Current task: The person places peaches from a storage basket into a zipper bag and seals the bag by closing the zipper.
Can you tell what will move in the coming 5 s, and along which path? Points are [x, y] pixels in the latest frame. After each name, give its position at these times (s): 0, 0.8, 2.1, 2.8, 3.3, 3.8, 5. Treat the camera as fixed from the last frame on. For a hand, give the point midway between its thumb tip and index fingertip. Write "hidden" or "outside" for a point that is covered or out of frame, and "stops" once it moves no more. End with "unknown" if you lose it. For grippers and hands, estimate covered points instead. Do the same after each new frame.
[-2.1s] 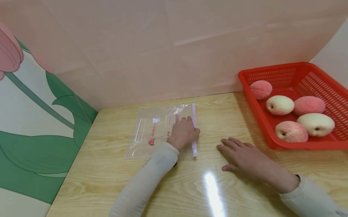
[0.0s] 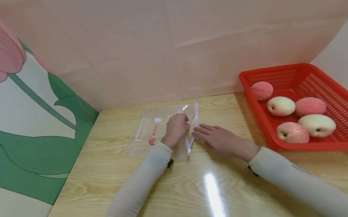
left hand: [193, 123] [195, 124] [193, 120] [189, 116] [183, 112] [179, 110] [183, 111]

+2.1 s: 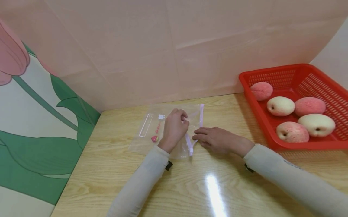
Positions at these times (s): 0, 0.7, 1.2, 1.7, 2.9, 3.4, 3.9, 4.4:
left hand: [193, 120] [190, 116] [184, 112] [180, 111] [183, 111] [182, 112] [181, 114] [179, 113]
right hand: [204, 141] [204, 142] [205, 142] [206, 141] [206, 140] [219, 132] [241, 126] [268, 120]

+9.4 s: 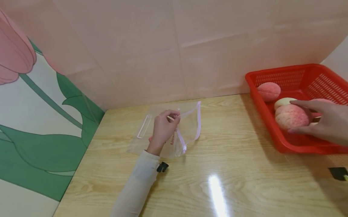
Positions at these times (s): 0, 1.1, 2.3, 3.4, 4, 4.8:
pink and cream speckled peach: [292, 118] [252, 125] [219, 129] [198, 129] [197, 131] [196, 132]
right hand: [297, 116] [256, 126] [224, 129] [203, 128] [202, 131] [202, 131]

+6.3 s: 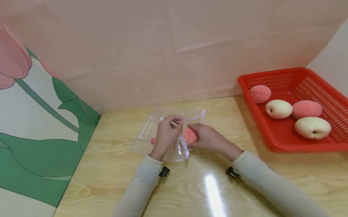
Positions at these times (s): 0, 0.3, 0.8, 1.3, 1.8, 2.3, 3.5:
pink and cream speckled peach: [189, 136] [186, 136] [182, 137] [176, 137] stops
left hand: [189, 121] [188, 121] [187, 119] [186, 118] [184, 117] stops
right hand: [195, 136] [194, 136] [195, 137] [193, 139] [215, 138] [248, 126] unknown

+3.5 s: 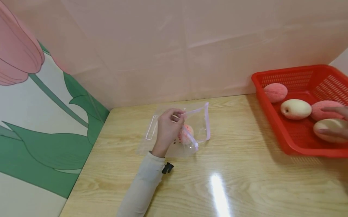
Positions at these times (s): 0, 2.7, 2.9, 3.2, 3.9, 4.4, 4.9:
large pale yellow peach: [332, 130] hidden [322, 132] [321, 132] [321, 127] [317, 124] [314, 120]

